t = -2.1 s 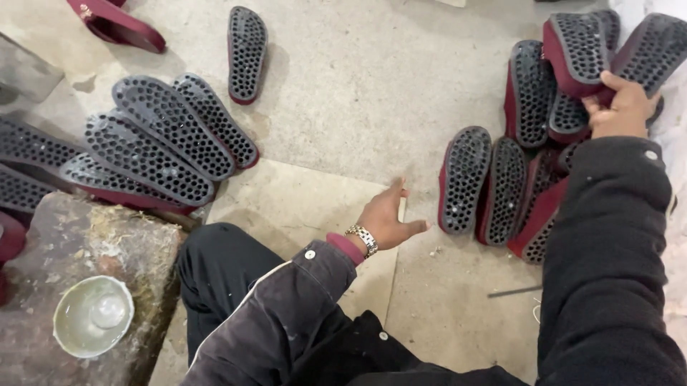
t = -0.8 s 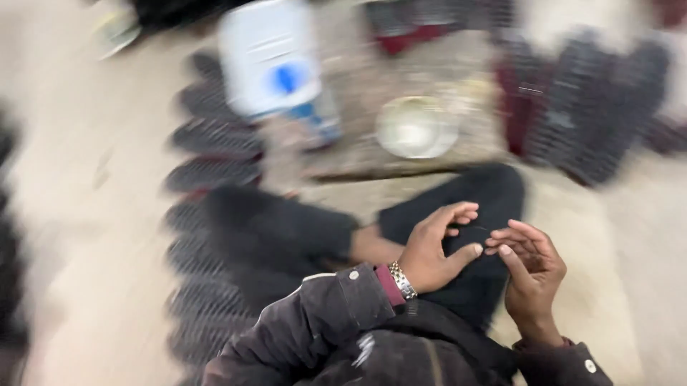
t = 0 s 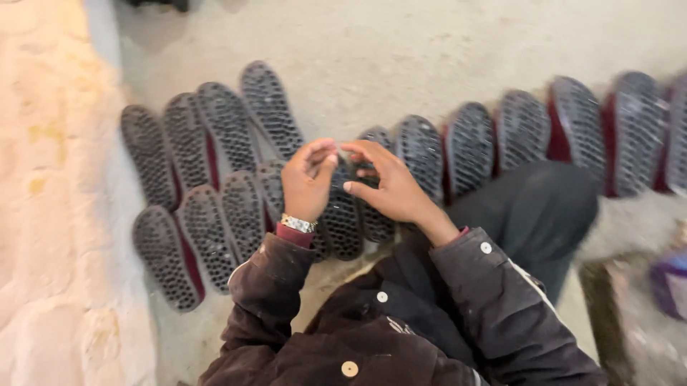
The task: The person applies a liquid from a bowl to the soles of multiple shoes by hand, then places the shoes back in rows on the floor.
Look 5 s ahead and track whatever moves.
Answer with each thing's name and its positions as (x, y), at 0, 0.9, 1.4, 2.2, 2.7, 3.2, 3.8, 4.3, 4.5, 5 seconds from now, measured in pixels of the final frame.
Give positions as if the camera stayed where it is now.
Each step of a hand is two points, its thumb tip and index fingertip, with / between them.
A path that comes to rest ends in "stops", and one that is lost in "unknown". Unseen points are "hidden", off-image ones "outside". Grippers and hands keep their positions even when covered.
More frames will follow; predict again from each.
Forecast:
maroon slipper with grey honeycomb sole: (228, 127) (226, 127) (266, 90) (634, 188) outside outside outside outside outside outside
maroon slipper with grey honeycomb sole: (270, 109) (267, 113) (309, 78) outside outside outside outside hidden hidden hidden
left hand: (332, 155)/(332, 140) (237, 153)/(217, 148) (273, 115)/(267, 104) (557, 237)/(550, 156) outside/(635, 330) outside outside outside outside outside
right hand: (345, 184)/(344, 146) (283, 147)/(296, 139) (308, 121)/(324, 87) (529, 282)/(612, 266) outside outside outside outside outside outside

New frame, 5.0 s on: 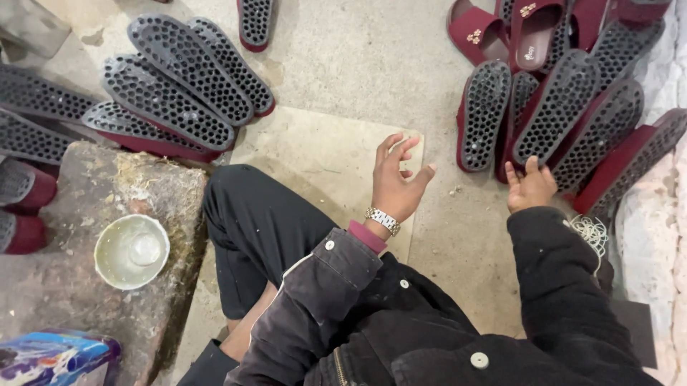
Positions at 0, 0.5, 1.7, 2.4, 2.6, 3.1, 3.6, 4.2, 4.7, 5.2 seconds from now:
maroon slipper with grey honeycomb sole: hidden hidden outside outside outside outside outside outside (194, 379) (207, 345)
left hand: (433, 170)/(415, 143) (290, 250)/(252, 224) outside outside outside outside outside outside outside outside
right hand: (538, 166)/(541, 169) (289, 195)/(275, 190) outside outside outside outside outside outside (289, 381)/(249, 378) (295, 343)/(247, 304)

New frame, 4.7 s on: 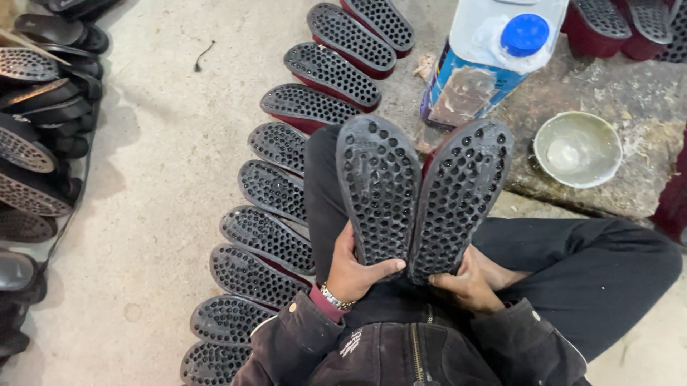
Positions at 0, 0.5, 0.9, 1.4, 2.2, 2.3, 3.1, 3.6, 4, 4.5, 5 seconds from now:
maroon slipper with grey honeycomb sole: (379, 193) (403, 198) (635, 203) (685, 150) outside outside outside stops
maroon slipper with grey honeycomb sole: (459, 198) (481, 212) outside outside outside outside outside stops
left hand: (401, 261)/(380, 209) (426, 280)/(417, 215) (625, 275)/(608, 195) (679, 206)/(670, 161) outside (671, 353)/outside (611, 255)/(638, 228) (352, 154)/(355, 128) (313, 148)/(315, 123) (478, 186)/(506, 171) (568, 200)/(600, 188)
right hand: (428, 278)/(436, 239) (469, 291)/(507, 242) (637, 316)/(671, 292) outside outside outside (630, 256)/(676, 252) (367, 148)/(372, 121) (324, 140)/(331, 110) (508, 197)/(516, 180) (563, 216)/(597, 191)

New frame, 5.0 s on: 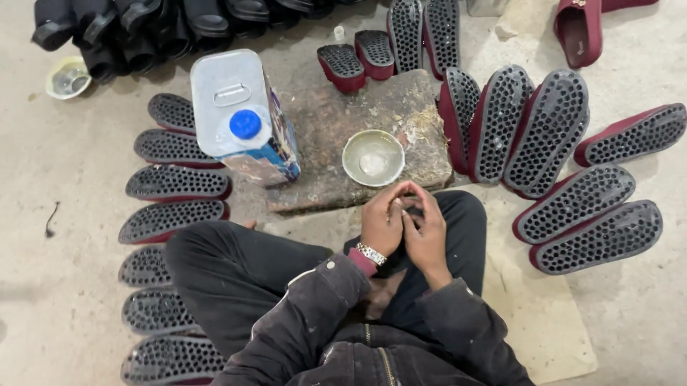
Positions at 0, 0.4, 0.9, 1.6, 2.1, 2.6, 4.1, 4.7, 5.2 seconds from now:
left hand: (396, 199)/(409, 181) (415, 193)/(426, 173) (501, 109)/(514, 89) (413, 176)/(426, 156) (310, 216)/(308, 195) (185, 186)/(175, 174) (173, 276)/(146, 271) (157, 301)/(135, 288) (407, 264)/(415, 250)
right hand: (405, 211)/(413, 182) (414, 204)/(420, 173) (502, 108)/(513, 86) (415, 182)/(426, 154) (311, 221)/(307, 191) (188, 170)/(182, 146) (191, 203)/(184, 195) (169, 291)/(153, 278) (480, 252)/(493, 237)

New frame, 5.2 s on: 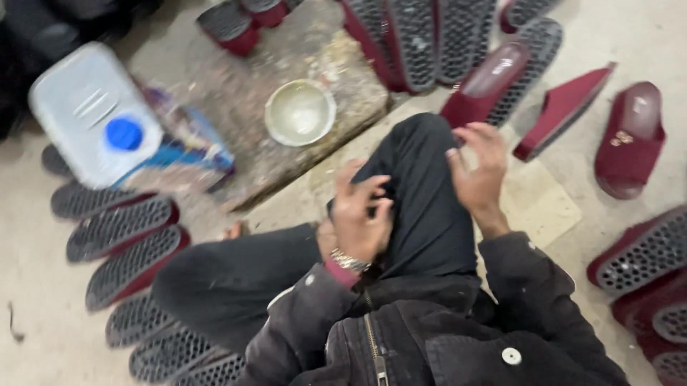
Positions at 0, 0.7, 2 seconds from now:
maroon slipper with grey honeycomb sole: (564, 110) (555, 126) (268, 253)
left hand: (381, 196)/(381, 178) (547, 169)/(536, 153) (257, 228)/(280, 195)
right hand: (446, 153)/(451, 132) (524, 180)/(562, 159) (354, 182)/(365, 126)

